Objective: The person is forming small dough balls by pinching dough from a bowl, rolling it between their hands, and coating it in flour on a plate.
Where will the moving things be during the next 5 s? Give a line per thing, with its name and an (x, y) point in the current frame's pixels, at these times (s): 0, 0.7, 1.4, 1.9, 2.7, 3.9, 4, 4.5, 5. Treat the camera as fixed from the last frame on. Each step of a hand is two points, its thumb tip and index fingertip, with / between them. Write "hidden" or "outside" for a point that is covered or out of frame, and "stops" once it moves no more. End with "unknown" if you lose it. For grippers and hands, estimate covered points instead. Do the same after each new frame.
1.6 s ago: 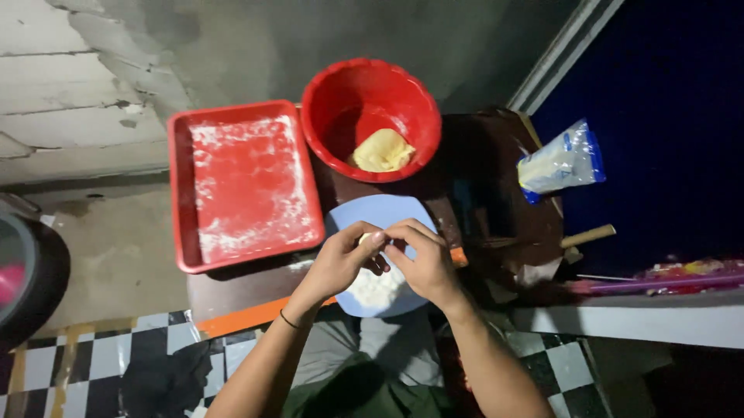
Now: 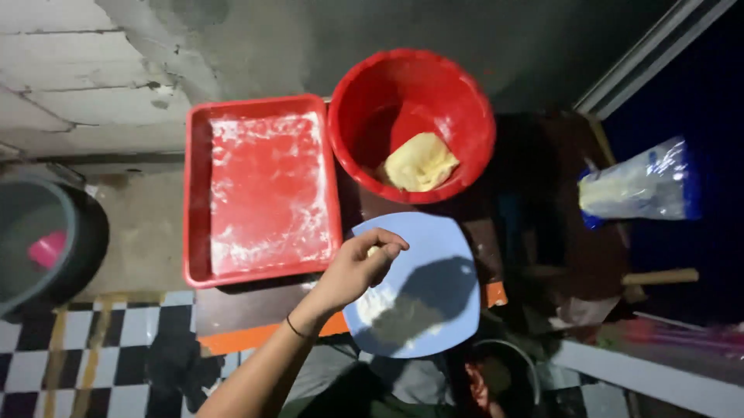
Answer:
small dough ball: (373, 252) (503, 295) (427, 311) (379, 321) (344, 312) (430, 269) (438, 265) (406, 251) (399, 260)
left hand: (395, 248)/(401, 247) (523, 278)/(519, 230) (462, 256)/(492, 258) (373, 281)/(383, 306) (341, 274)/(352, 260) (447, 251)/(455, 250) (434, 241)/(454, 244) (404, 225)/(419, 199) (377, 213)/(423, 200)
right hand: (445, 394)/(440, 401) (543, 261)/(541, 230) (466, 279)/(473, 231) (493, 273)/(492, 255) (487, 283)/(509, 260) (388, 272)/(399, 212) (445, 216)/(449, 157) (470, 226)/(462, 203) (404, 276)/(404, 236)

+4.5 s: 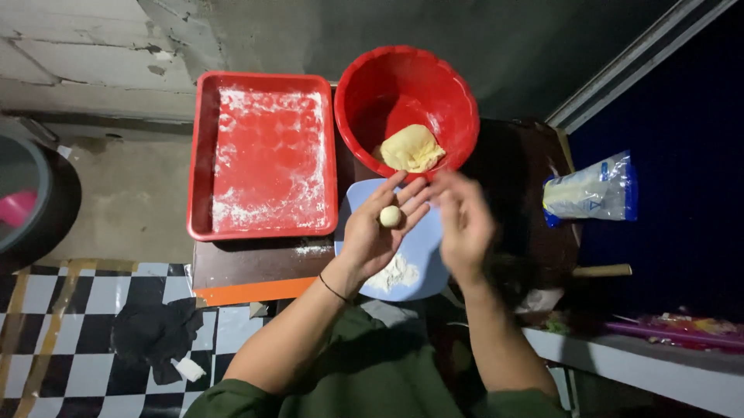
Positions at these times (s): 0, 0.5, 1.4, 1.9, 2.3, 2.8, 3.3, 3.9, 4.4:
small dough ball: (391, 216) (385, 222) (397, 228) (402, 245) (412, 220) (409, 215) (406, 219) (401, 219) hidden
left hand: (391, 193)/(405, 174) (369, 180)/(409, 174) (401, 205)/(420, 169) (385, 192)/(433, 192) (368, 206)/(391, 205) (341, 254)/(334, 249) stops
right hand: (447, 192)/(442, 174) (388, 232)/(392, 198) (473, 212)/(471, 169) (409, 231)/(403, 171) (404, 228)/(408, 210) (428, 212)/(432, 189) (404, 231)/(399, 210) (397, 228)/(397, 212) (388, 246)/(392, 219)

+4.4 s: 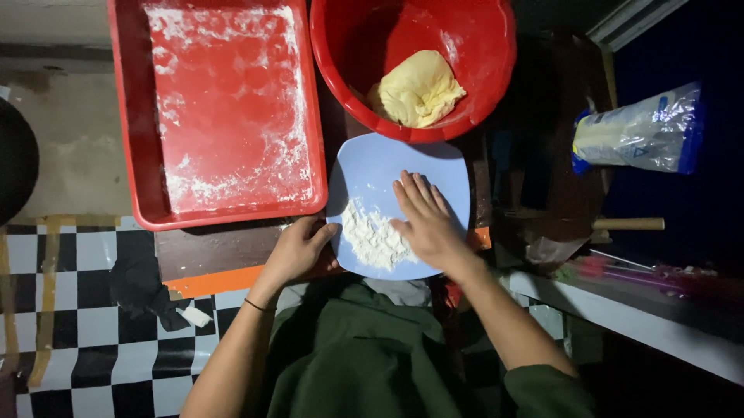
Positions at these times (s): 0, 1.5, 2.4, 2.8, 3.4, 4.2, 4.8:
right hand: (390, 219)/(395, 183) (409, 192)/(410, 178) (411, 196)/(416, 171) (423, 186)/(427, 155) (405, 194)/(410, 178) (430, 183)/(437, 153) (418, 201)/(426, 169)

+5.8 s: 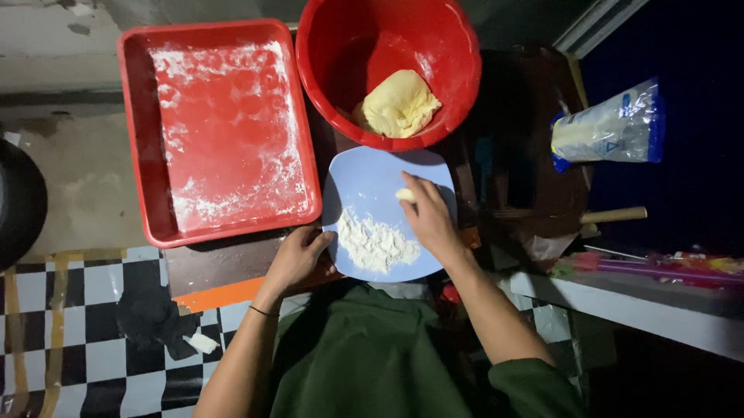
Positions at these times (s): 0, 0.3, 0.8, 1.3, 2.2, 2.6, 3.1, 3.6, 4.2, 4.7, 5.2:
right hand: (403, 200)/(403, 174) (412, 192)/(413, 176) (412, 192)/(416, 178) (412, 193)/(408, 177) (407, 200)/(408, 184) (384, 205)/(399, 170) (402, 187)/(407, 169) (416, 192)/(423, 166) (397, 198)/(409, 170) (407, 215)/(409, 188) (406, 202)/(394, 182)

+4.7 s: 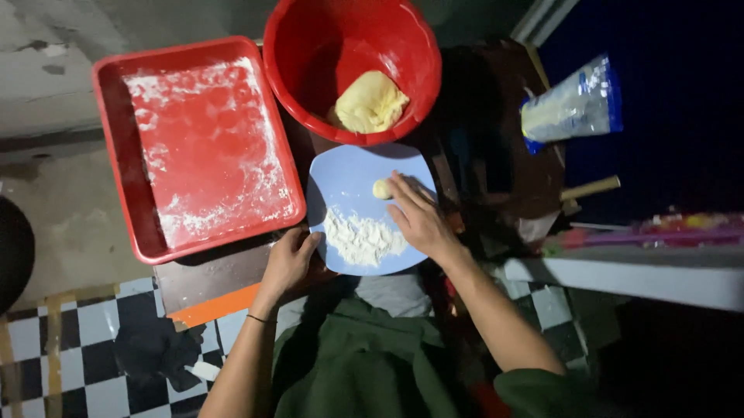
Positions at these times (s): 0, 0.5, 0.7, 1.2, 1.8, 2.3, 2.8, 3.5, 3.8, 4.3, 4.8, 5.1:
small dough ball: (382, 189) (379, 188) (377, 187) (381, 189) (381, 185) (387, 186) (384, 190) (389, 191) (381, 188) (388, 186) (395, 177) (387, 190)
right hand: (388, 208)/(387, 181) (386, 196)/(373, 178) (389, 208)/(372, 193) (382, 197)/(386, 180) (386, 191)/(377, 170) (387, 190)/(384, 174) (380, 191)/(378, 178) (386, 197)/(385, 169) (380, 196)/(376, 172) (379, 193)/(388, 158) (391, 183)/(399, 167) (386, 192)/(403, 155)

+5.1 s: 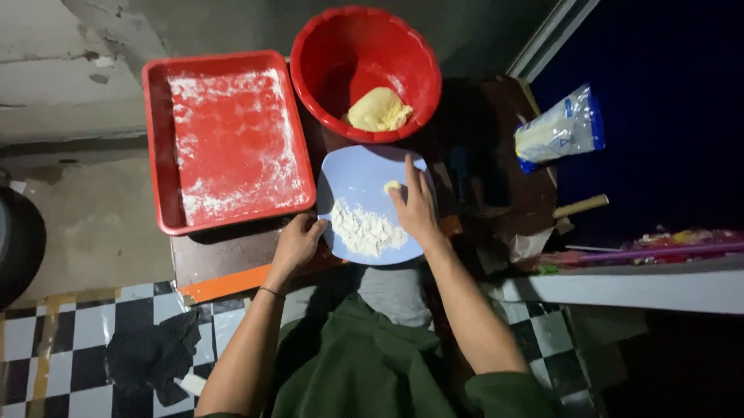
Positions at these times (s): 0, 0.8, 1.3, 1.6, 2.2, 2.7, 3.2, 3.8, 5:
small dough ball: (392, 187) (391, 188) (404, 168) (390, 189) (389, 188) (391, 183) (396, 178) (386, 185) (398, 181)
right hand: (391, 189)/(408, 155) (393, 186)/(403, 162) (399, 173)/(406, 155) (389, 188)/(397, 159) (386, 195)/(388, 178) (385, 189)/(388, 159) (389, 184)/(397, 161) (387, 190)/(382, 175) (398, 186)/(401, 171)

